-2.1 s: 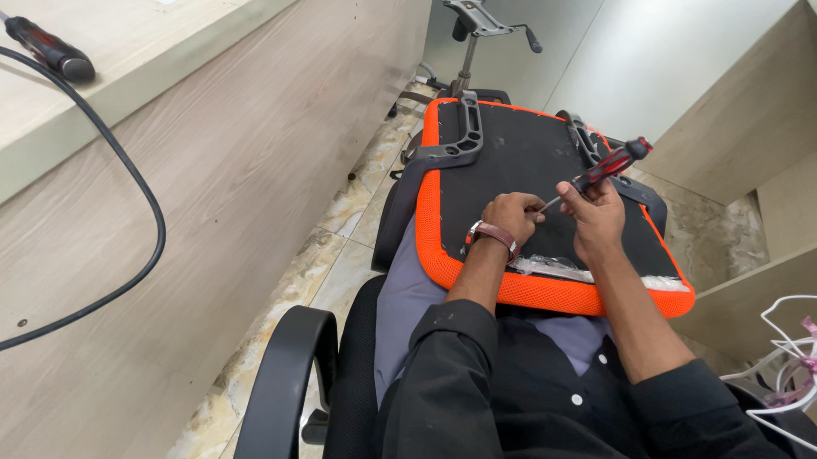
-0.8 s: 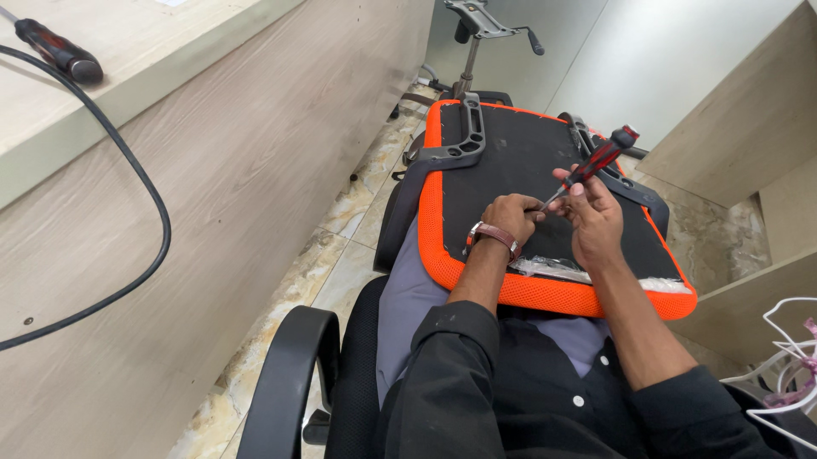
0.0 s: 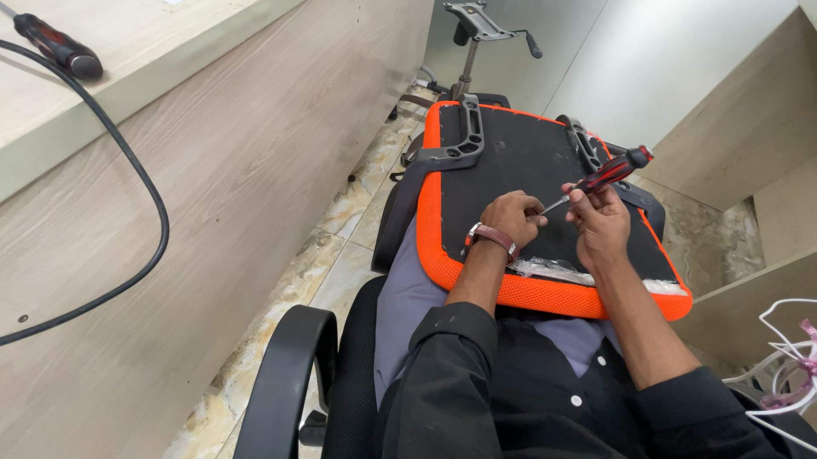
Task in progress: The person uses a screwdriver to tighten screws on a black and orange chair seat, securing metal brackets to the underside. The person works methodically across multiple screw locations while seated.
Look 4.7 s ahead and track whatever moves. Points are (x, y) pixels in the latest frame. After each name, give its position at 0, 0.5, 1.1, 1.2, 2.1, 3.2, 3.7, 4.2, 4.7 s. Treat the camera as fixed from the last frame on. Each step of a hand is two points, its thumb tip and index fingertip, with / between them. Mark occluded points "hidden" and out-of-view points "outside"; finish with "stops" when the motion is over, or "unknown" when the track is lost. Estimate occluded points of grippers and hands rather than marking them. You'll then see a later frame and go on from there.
red and black screwdriver: (596, 181) (591, 177) (591, 176) (591, 176) (588, 174) (591, 179) (576, 170) (583, 173) (584, 175)
right hand: (574, 189)/(580, 181) (565, 192)/(577, 181) (562, 198)/(568, 186) (562, 197)/(572, 189) (553, 201)/(557, 193) (550, 200)/(558, 180) (550, 197)/(548, 186) (546, 201)/(550, 190) (548, 202)/(556, 192)

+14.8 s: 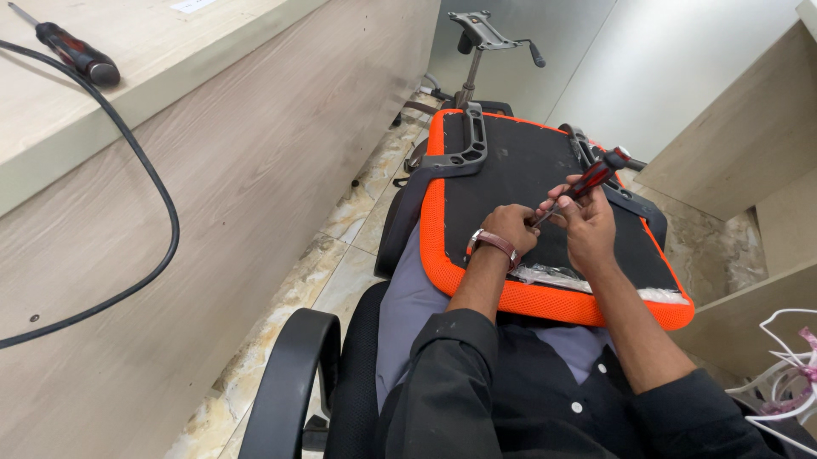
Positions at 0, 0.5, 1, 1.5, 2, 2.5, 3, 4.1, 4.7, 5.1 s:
red and black screwdriver: (581, 186) (574, 177) (566, 153) (567, 152) (624, 187) (624, 206) (630, 223) (509, 120) (503, 113) (503, 107)
black and orange chair seat with armrests: (537, 215) (537, 215) (544, 219) (537, 227) (515, 229) (505, 241) (517, 266) (505, 250) (508, 262) (509, 261)
left hand: (534, 234)/(536, 227) (525, 238)/(529, 230) (475, 185)/(481, 177) (506, 199)/(493, 168) (510, 193)/(493, 181) (483, 182)/(471, 174) (475, 185)/(466, 187) (462, 158)/(441, 139) (463, 168)/(443, 149) (466, 163)/(448, 146)
right hand: (562, 200)/(568, 180) (557, 184)/(563, 172) (549, 158)/(560, 146) (550, 155)/(562, 145) (621, 174)/(619, 183) (619, 195)/(613, 203) (627, 205)/(619, 220) (507, 123)/(514, 111) (501, 116)/(508, 106) (499, 109)/(505, 101)

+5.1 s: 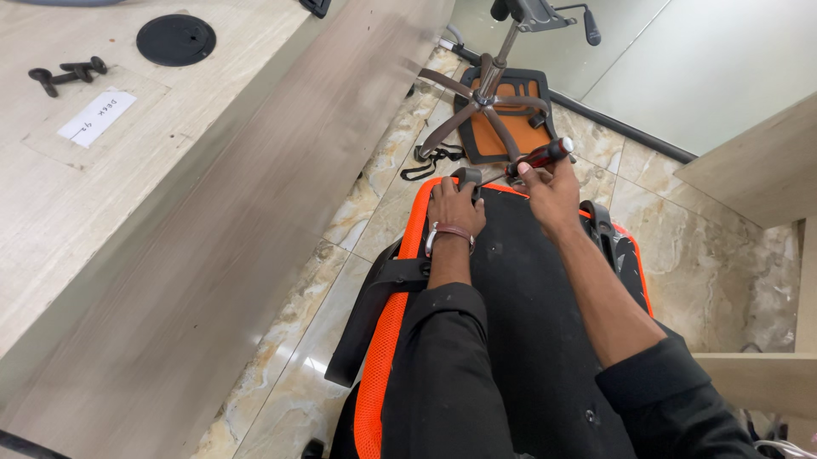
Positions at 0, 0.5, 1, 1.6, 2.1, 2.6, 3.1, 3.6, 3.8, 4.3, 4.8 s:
red and black screwdriver: (529, 163) (531, 164) (534, 170) (554, 207) (548, 186) (533, 167) (528, 157) (516, 149) (514, 142) stops
left hand: (477, 211)/(458, 186) (476, 210)/(460, 186) (477, 209)/(463, 188) (478, 242)/(467, 203) (481, 223)/(470, 194) (481, 215)/(469, 190) (482, 214)/(469, 188) (480, 202)/(469, 175) (479, 192)/(479, 171) (482, 180)/(490, 169) (483, 187)/(488, 176)
right hand: (523, 167)/(532, 154) (526, 167)/(536, 155) (532, 170)/(544, 159) (552, 207)/(565, 196) (549, 187)/(563, 179) (529, 168)/(543, 158) (520, 158)/(532, 149) (512, 134)/(525, 130) (505, 135)/(517, 127) (507, 129)/(522, 128) (497, 134)/(520, 125)

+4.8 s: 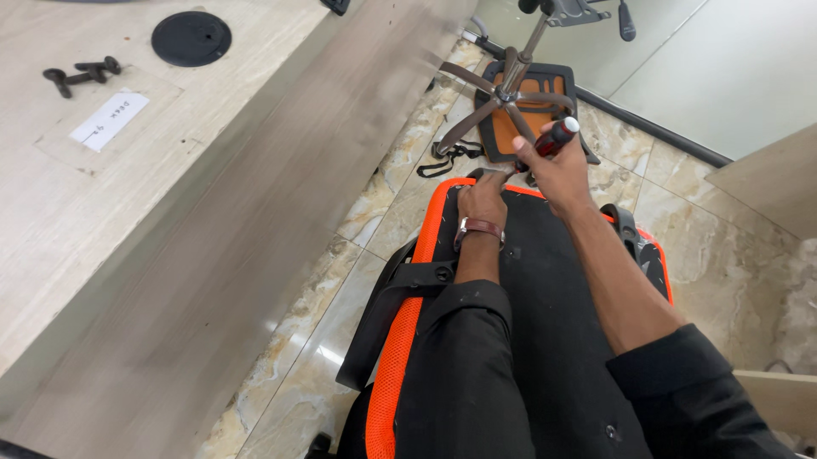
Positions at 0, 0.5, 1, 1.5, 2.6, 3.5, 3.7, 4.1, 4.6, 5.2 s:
right hand: (518, 141)/(543, 132) (533, 159)/(552, 144) (522, 150)/(536, 137) (529, 114)/(540, 128) (534, 97)/(546, 119) (527, 122)/(537, 120) (532, 115)/(545, 117) (519, 124)/(535, 130) (523, 151)/(538, 132) (528, 158)/(543, 137)

